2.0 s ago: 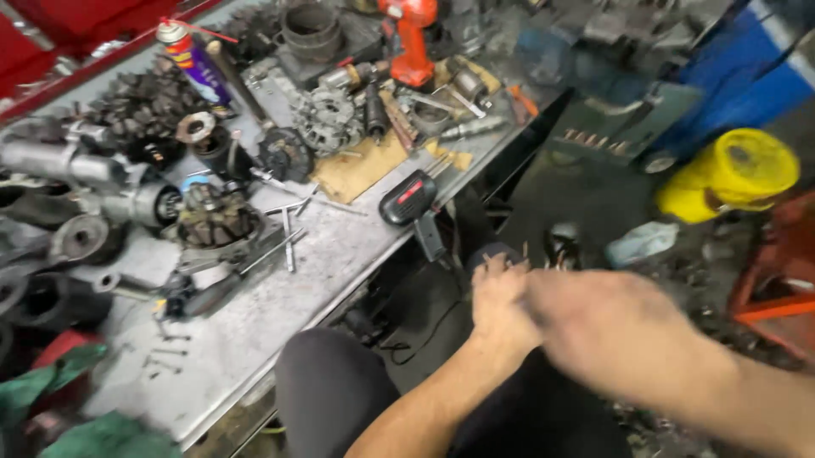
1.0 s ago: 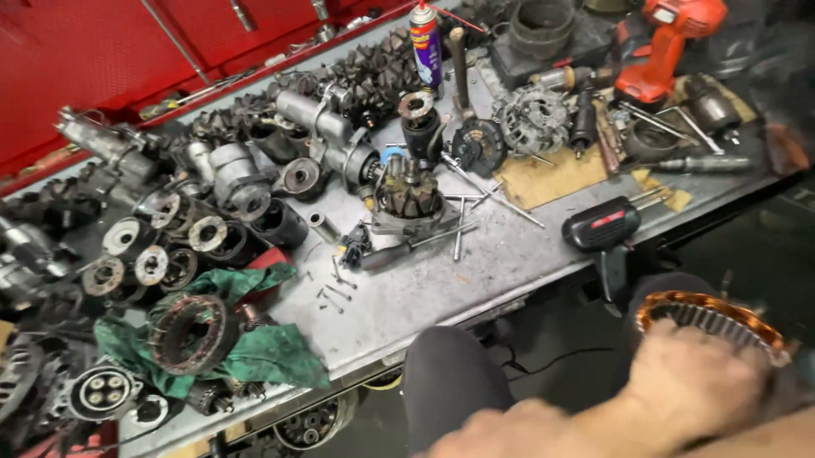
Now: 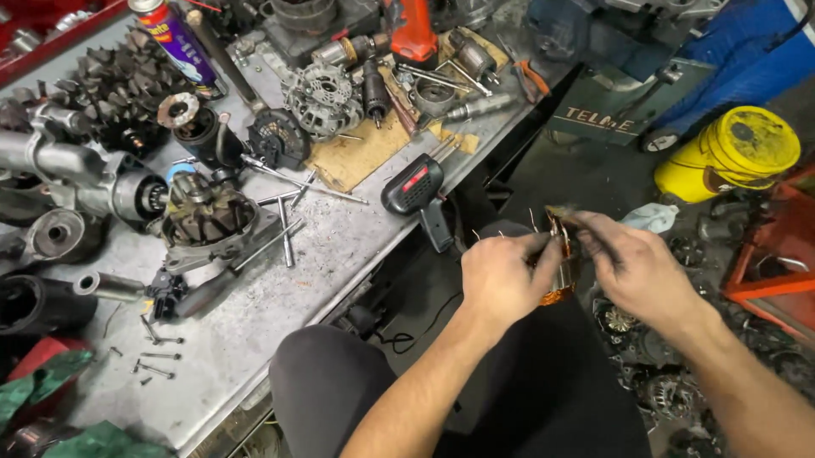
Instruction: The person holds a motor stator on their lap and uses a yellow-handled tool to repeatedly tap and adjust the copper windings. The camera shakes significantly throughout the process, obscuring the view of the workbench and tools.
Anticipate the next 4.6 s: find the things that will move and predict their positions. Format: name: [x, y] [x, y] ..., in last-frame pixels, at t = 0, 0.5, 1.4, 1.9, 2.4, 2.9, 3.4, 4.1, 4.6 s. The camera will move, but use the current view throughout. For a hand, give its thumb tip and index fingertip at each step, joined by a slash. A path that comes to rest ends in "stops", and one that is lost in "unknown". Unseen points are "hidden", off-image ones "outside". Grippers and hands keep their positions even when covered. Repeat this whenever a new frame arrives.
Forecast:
copper-wound motor stator: [550, 270] [533, 266] [528, 281] [519, 282] [519, 278] [508, 273] [499, 259] [505, 269] [512, 261]
thin yellow blade tool: [558, 214] [564, 206] [573, 194] [542, 213] [515, 238] [532, 261] [533, 251] [505, 197] [514, 207]
left hand: [553, 247]/[547, 253] [555, 257]/[539, 262] [533, 258]/[527, 268] [512, 257]/[517, 256] [510, 254]/[510, 259] [506, 253]/[498, 224] [496, 226]/[475, 224] [496, 233]/[494, 229] [500, 236]/[496, 228]
right hand: [590, 245]/[571, 216] [597, 230]/[624, 228] [591, 198]/[636, 216] [568, 217]/[601, 223] [536, 233]/[568, 233] [536, 290]/[513, 222] [516, 290]/[530, 221] [531, 201]/[565, 203] [543, 221]/[573, 211]

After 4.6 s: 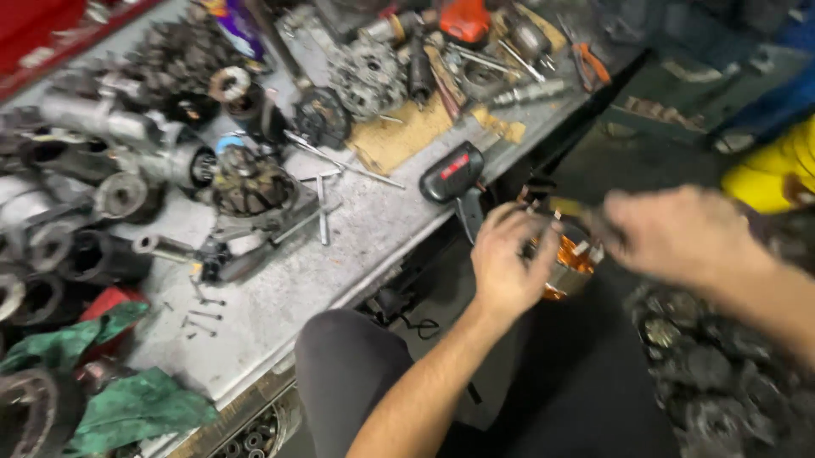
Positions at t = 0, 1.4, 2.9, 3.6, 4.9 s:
copper-wound motor stator: [565, 262] [559, 254] [555, 252] [551, 254] [545, 251]
thin yellow blade tool: [570, 209] [661, 185] [615, 250] [613, 251] [622, 223]
left hand: [556, 235]/[552, 227] [597, 249]/[592, 239] [605, 262]/[599, 251] [597, 265]/[589, 253] [602, 254]/[594, 246]
right hand: [601, 227]/[635, 219] [681, 200]/[731, 221] [641, 262]/[675, 273] [638, 266]/[658, 267] [645, 237]/[682, 243]

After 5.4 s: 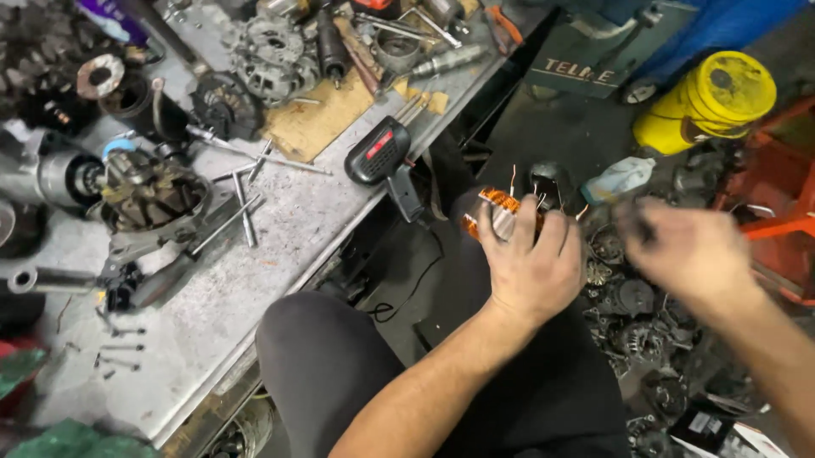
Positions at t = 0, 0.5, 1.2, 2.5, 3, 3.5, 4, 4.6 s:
copper-wound motor stator: [506, 223] [514, 222] [513, 220] [514, 223] [513, 224] [518, 279] [521, 264] [533, 264]
thin yellow blade tool: hidden hidden [611, 227] [602, 210] [618, 214] [560, 216] [587, 241] [627, 246]
left hand: [573, 231]/[569, 214] [582, 232]/[578, 226] [591, 242]/[589, 228] [580, 246]/[580, 236] [535, 211]/[508, 208] [530, 229]/[515, 233] [521, 196]/[517, 215] [518, 224]/[512, 212]
right hand: [627, 214]/[657, 232] [655, 214]/[678, 225] [629, 247]/[658, 271] [611, 229]/[620, 250] [623, 234]/[617, 262] [549, 246]/[530, 243] [564, 255]/[554, 247] [589, 256]/[607, 238]

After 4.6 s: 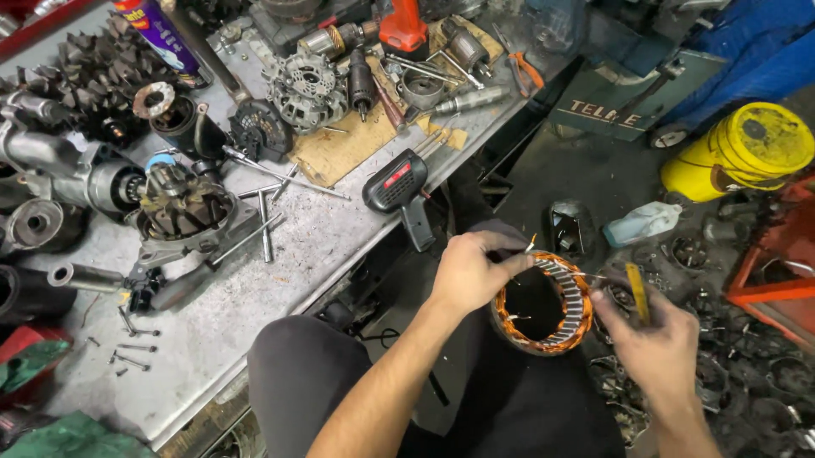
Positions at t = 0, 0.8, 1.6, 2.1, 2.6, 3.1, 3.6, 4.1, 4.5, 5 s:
copper-wound motor stator: [541, 304] [539, 309] [536, 314] [532, 309] [535, 320] [536, 326] [534, 326] [527, 313] [529, 295] [526, 296]
thin yellow blade tool: [638, 291] [617, 277] [552, 231] [535, 206] [535, 257] [543, 229] [543, 219] [556, 237] [583, 229] [569, 233]
left hand: [527, 264]/[522, 252] [516, 268]/[514, 254] [520, 279]/[516, 260] [523, 265]/[522, 253] [524, 271]/[531, 265] [524, 276]/[529, 268] [520, 276]/[524, 269] [514, 277]/[515, 271] [513, 278]/[510, 265] [508, 287]/[518, 273]
right hand: [600, 300]/[618, 283] [579, 285]/[581, 265] [538, 261]/[531, 243] [551, 226]/[543, 242] [561, 270]/[585, 270] [569, 247]/[588, 241] [571, 235]/[583, 232] [579, 255]/[583, 238] [591, 247]/[579, 243] [600, 246]/[592, 244]

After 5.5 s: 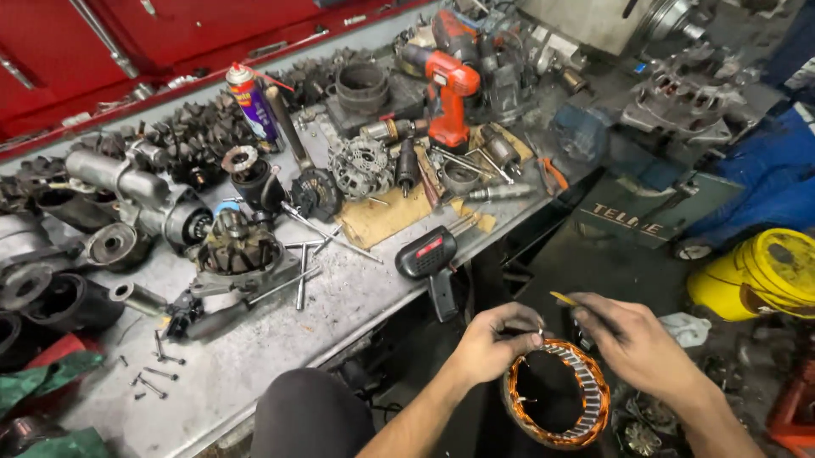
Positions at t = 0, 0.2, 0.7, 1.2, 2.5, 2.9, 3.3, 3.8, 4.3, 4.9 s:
copper-wound motor stator: [556, 394] [555, 392] [555, 377] [557, 375] [572, 384] [571, 378] [571, 378] [561, 382] [555, 387] [555, 398]
thin yellow blade tool: [565, 300] [551, 292] [558, 301] [563, 289] [574, 296] [573, 309] [560, 321] [556, 306] [551, 303] [542, 336]
left hand: [539, 343]/[540, 326] [543, 341]/[544, 323] [539, 328]/[540, 324] [541, 328]/[542, 323] [546, 346]/[545, 342] [546, 342]/[545, 342] [544, 340]/[540, 337] [540, 341]/[545, 326] [542, 340]/[540, 320] [530, 350]/[534, 340]
right hand: [583, 322]/[567, 300] [572, 313]/[567, 297] [586, 322]/[611, 320] [586, 298]/[609, 298] [599, 311]/[622, 311] [597, 324]/[617, 319] [582, 336]/[598, 330] [568, 316]/[571, 322] [561, 314]/[548, 310] [567, 336]/[572, 333]

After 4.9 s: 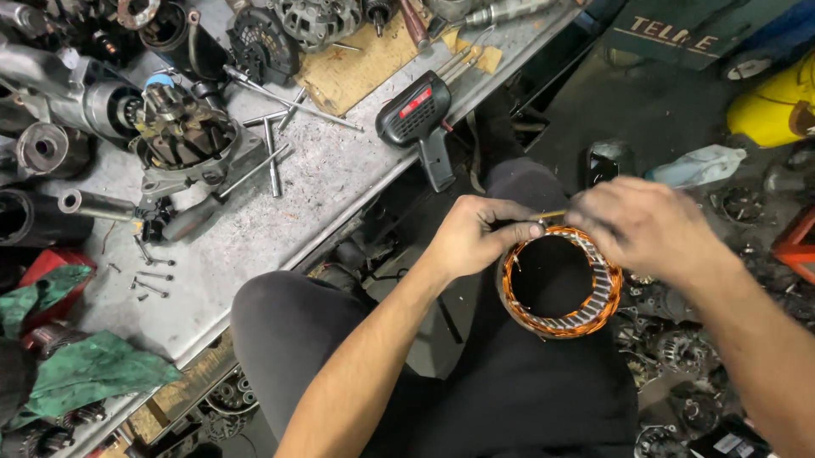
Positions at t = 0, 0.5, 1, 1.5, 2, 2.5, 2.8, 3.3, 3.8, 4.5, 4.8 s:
copper-wound motor stator: [560, 282] [556, 281] [547, 270] [543, 255] [570, 238] [570, 235] [573, 247] [577, 260] [579, 238] [568, 238] [554, 254]
thin yellow blade tool: [551, 215] [558, 211] [593, 168] [601, 205] [624, 233] [656, 274] [683, 269] [693, 263] [704, 249] [679, 248] [664, 252]
left hand: [535, 233]/[541, 221] [532, 230]/[534, 219] [522, 232]/[518, 215] [507, 227]/[513, 203] [560, 172]/[557, 156] [578, 181]/[569, 182] [559, 178]/[564, 161] [557, 206]/[571, 169] [576, 180]/[574, 156] [541, 204]/[552, 175] [544, 204]/[559, 188]
right hand: [580, 212]/[587, 209] [567, 204]/[602, 200] [616, 181]/[631, 175] [588, 232]/[576, 231] [583, 268]/[588, 247] [573, 277]/[590, 242] [608, 266]/[621, 255] [622, 286]/[614, 242] [628, 261]/[636, 240] [655, 249]/[638, 270] [632, 262]/[626, 270]

